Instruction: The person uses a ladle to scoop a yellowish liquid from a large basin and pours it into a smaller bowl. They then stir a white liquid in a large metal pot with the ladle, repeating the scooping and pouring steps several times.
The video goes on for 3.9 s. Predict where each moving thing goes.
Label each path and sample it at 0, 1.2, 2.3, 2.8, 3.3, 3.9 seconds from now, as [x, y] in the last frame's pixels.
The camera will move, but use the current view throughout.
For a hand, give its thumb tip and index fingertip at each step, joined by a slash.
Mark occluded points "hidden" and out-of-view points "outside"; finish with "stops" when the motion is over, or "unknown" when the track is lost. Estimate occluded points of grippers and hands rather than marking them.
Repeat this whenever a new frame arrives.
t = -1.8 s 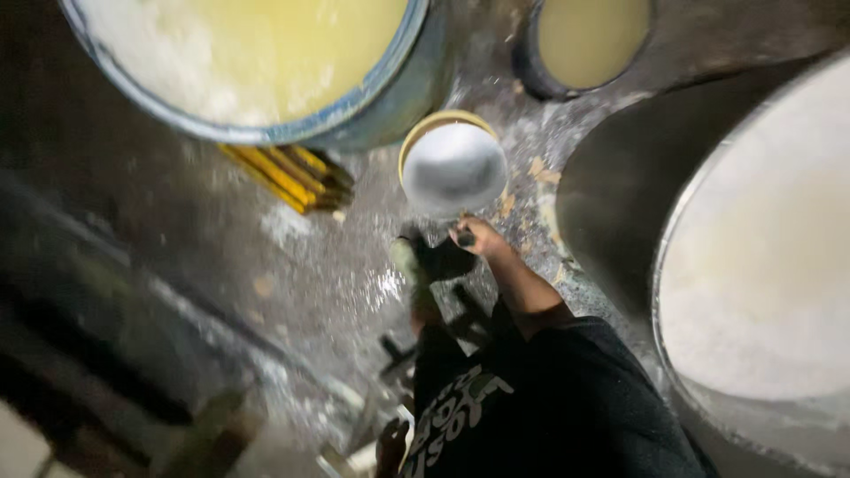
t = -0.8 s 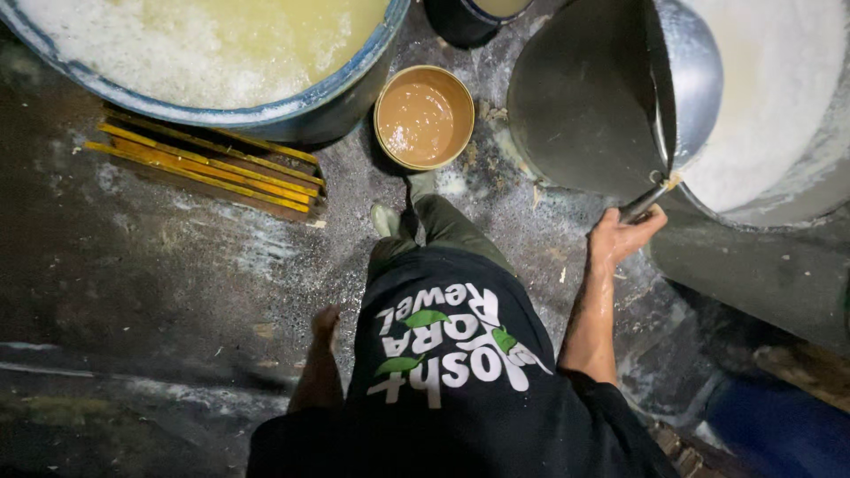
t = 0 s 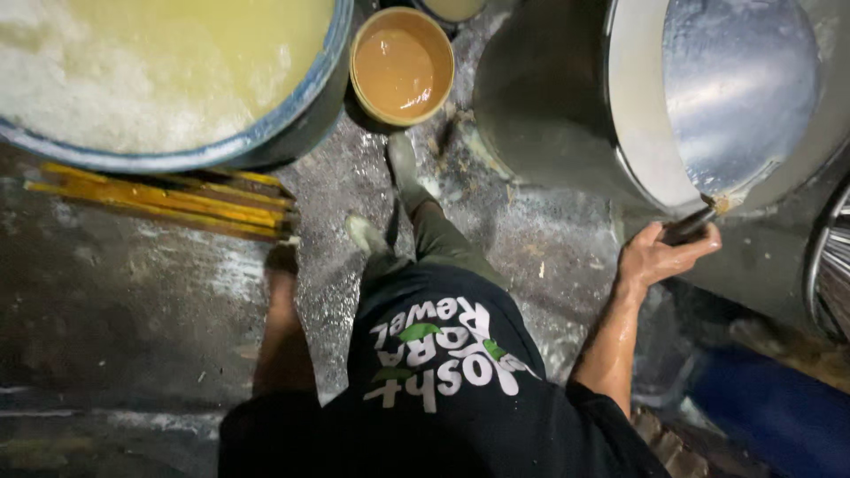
large metal ladle: [737, 96] outside [295, 91] [517, 60] [783, 43] [340, 12]
left hand: [295, 241]/[297, 233] [320, 157]/[285, 142] [332, 211]/[281, 196] [197, 185]/[149, 182] [129, 166]/[80, 172] [229, 293]/[174, 320]
right hand: [664, 225]/[703, 222] [475, 53]/[480, 41] [413, 169]/[411, 164] [530, 183]/[527, 182] [694, 107]/[682, 107] [373, 66]/[373, 55]

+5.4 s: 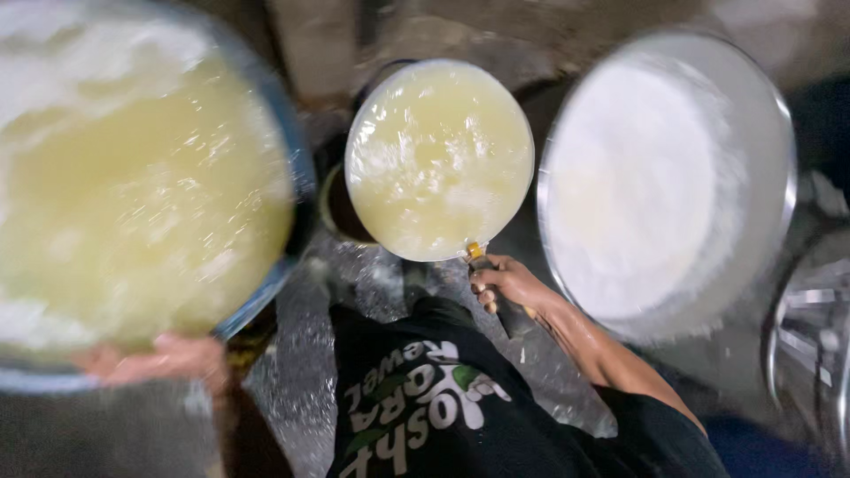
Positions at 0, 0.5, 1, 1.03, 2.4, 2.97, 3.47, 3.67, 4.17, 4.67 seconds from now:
large metal ladle: [440, 161] [625, 178] [363, 52] [331, 58] [241, 156] [551, 160] [642, 69] [506, 29] outside [144, 141]
right hand: [475, 278]/[476, 280] [557, 244]/[560, 250] [427, 196]/[419, 189] [409, 193]/[400, 188] [356, 265]/[351, 255] [531, 261]/[530, 262] [574, 177]/[562, 172] [459, 185]/[453, 177] [309, 104]/[312, 76] [274, 213]/[272, 206]

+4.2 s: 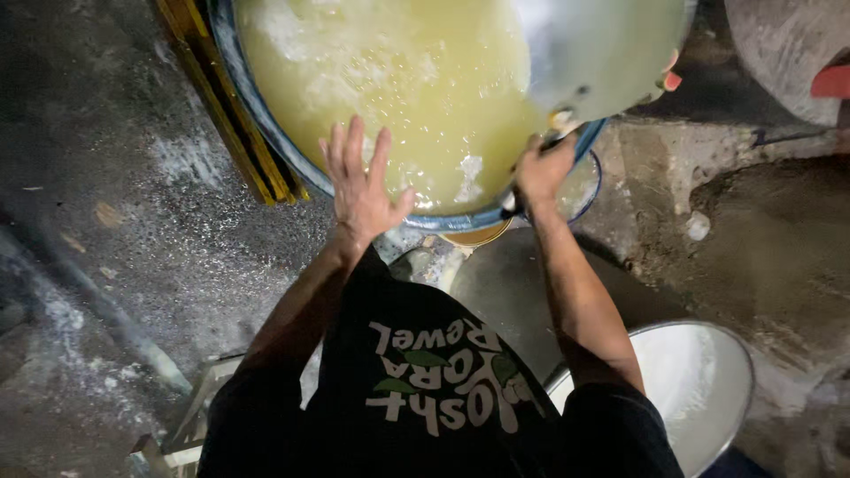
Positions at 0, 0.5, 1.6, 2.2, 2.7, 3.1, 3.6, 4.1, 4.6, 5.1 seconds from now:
large metal ladle: [600, 53] [413, 53] [662, 308] [743, 226] [581, 43] [417, 34] [498, 58] [610, 252] [702, 351] [674, 358]
left hand: [409, 183]/[380, 131] [408, 191]/[375, 136] [252, 65]/[202, 47] [327, 89]/[290, 48] [386, 169]/[359, 124] [394, 164]/[361, 121] [387, 151]/[356, 104] [294, 118]/[247, 75] [375, 200]/[354, 166] [474, 215]/[485, 180]
right hand: [533, 138]/[554, 124] [440, 181]/[438, 173] [588, 341]/[587, 342] [618, 295]/[613, 285] [529, 117]/[545, 109] [442, 151]/[441, 144] [496, 210]/[487, 199] [554, 324]/[549, 319] [630, 351]/[626, 347] [590, 371]/[583, 366]

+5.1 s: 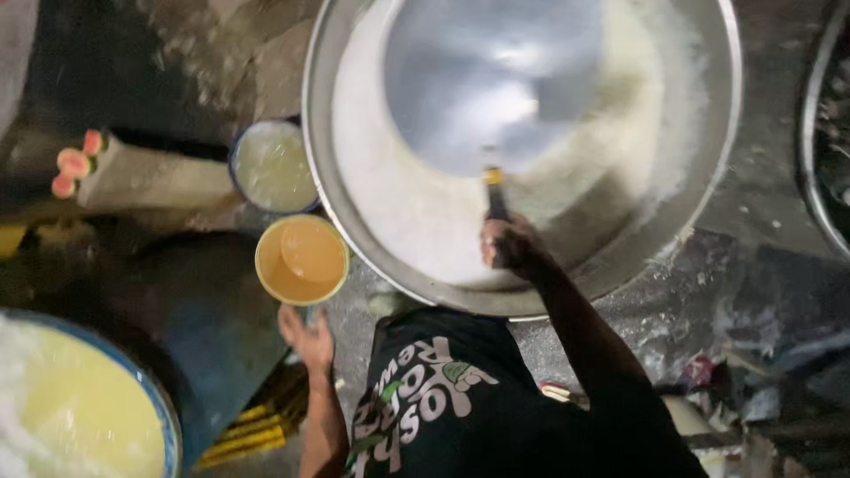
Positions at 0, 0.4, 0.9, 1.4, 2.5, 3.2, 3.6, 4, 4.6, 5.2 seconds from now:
large metal ladle: [491, 80] [561, 30] outside [405, 20] [471, 152] [563, 207] [500, 31] [401, 45] [439, 131] [521, 199]
left hand: [322, 312]/[284, 304] [334, 224]/[285, 206] [339, 212]/[286, 197] [337, 206]/[284, 191] [341, 201]/[287, 186] [345, 201]/[290, 183] [337, 201]/[284, 183] [335, 203]/[284, 185] [338, 205]/[286, 189] [345, 203]/[296, 187]
right hand: [488, 221]/[486, 220] [533, 137]/[556, 124] [480, 68]/[498, 52] [430, 81]/[442, 64] [478, 190]/[500, 171] [573, 256]/[600, 237] [517, 149]/[530, 133] [429, 113]/[447, 95] [455, 178]/[472, 160] [530, 247]/[555, 229]

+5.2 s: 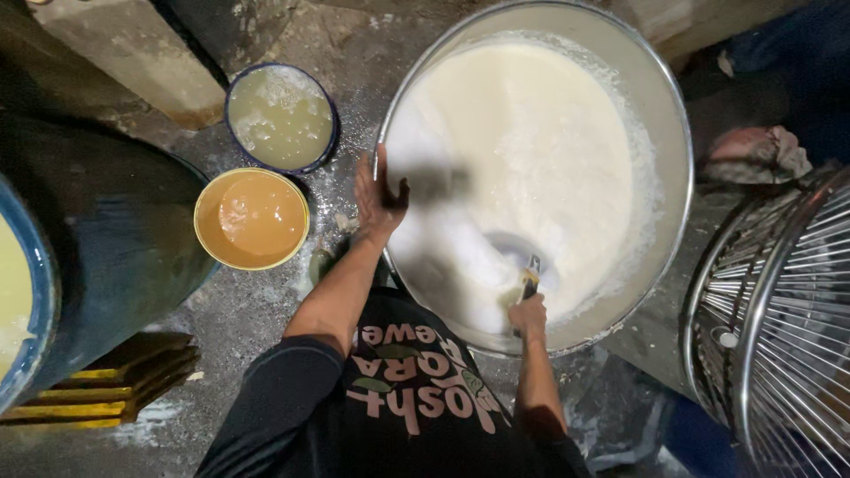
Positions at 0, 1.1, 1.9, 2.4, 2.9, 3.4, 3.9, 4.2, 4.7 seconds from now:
large metal ladle: [523, 262] [563, 124] [508, 159] [522, 245] [566, 290] [525, 106] [507, 99] [518, 115] [592, 166]
left hand: [404, 183]/[377, 144] [386, 181]/[387, 133] [386, 179]/[386, 137] [393, 181]/[391, 139] [394, 178]/[394, 139] [389, 175]/[388, 136] [383, 177]/[383, 139] stops
right hand: [513, 304]/[536, 299] [525, 158]/[555, 157] [494, 210]/[511, 202] [517, 280]/[522, 282] [570, 351]/[583, 343] [527, 195]/[542, 184] [532, 146]/[537, 132] [549, 150]/[556, 142] [584, 174]/[582, 176]

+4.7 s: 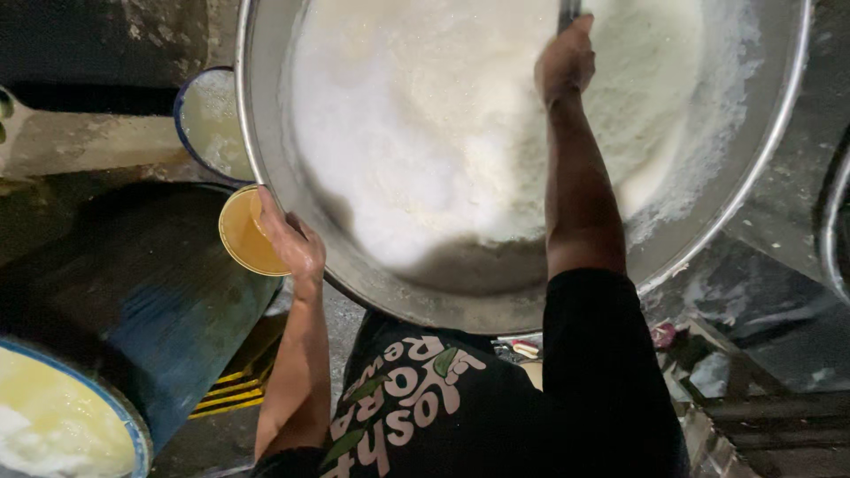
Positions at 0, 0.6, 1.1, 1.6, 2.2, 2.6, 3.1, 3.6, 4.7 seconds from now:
large metal ladle: [570, 11] [641, 81] [617, 153] [607, 96] [528, 30] [407, 14] [377, 104] [460, 180] [587, 338]
left hand: [290, 217]/[257, 189] [294, 216]/[258, 184] [294, 213]/[258, 182] [295, 214]/[260, 184] [297, 214]/[263, 184] [294, 214]/[259, 186] [297, 214]/[258, 182] [307, 195]/[263, 175] [315, 182]/[275, 159]
right hand: [562, 31]/[561, 33] [600, 130]/[598, 131] [556, 188]/[557, 191] [552, 148]/[557, 154] [496, 74]/[519, 72] [419, 85]/[449, 59] [400, 167]/[415, 145] [466, 243]/[486, 216] [646, 438]/[653, 416]

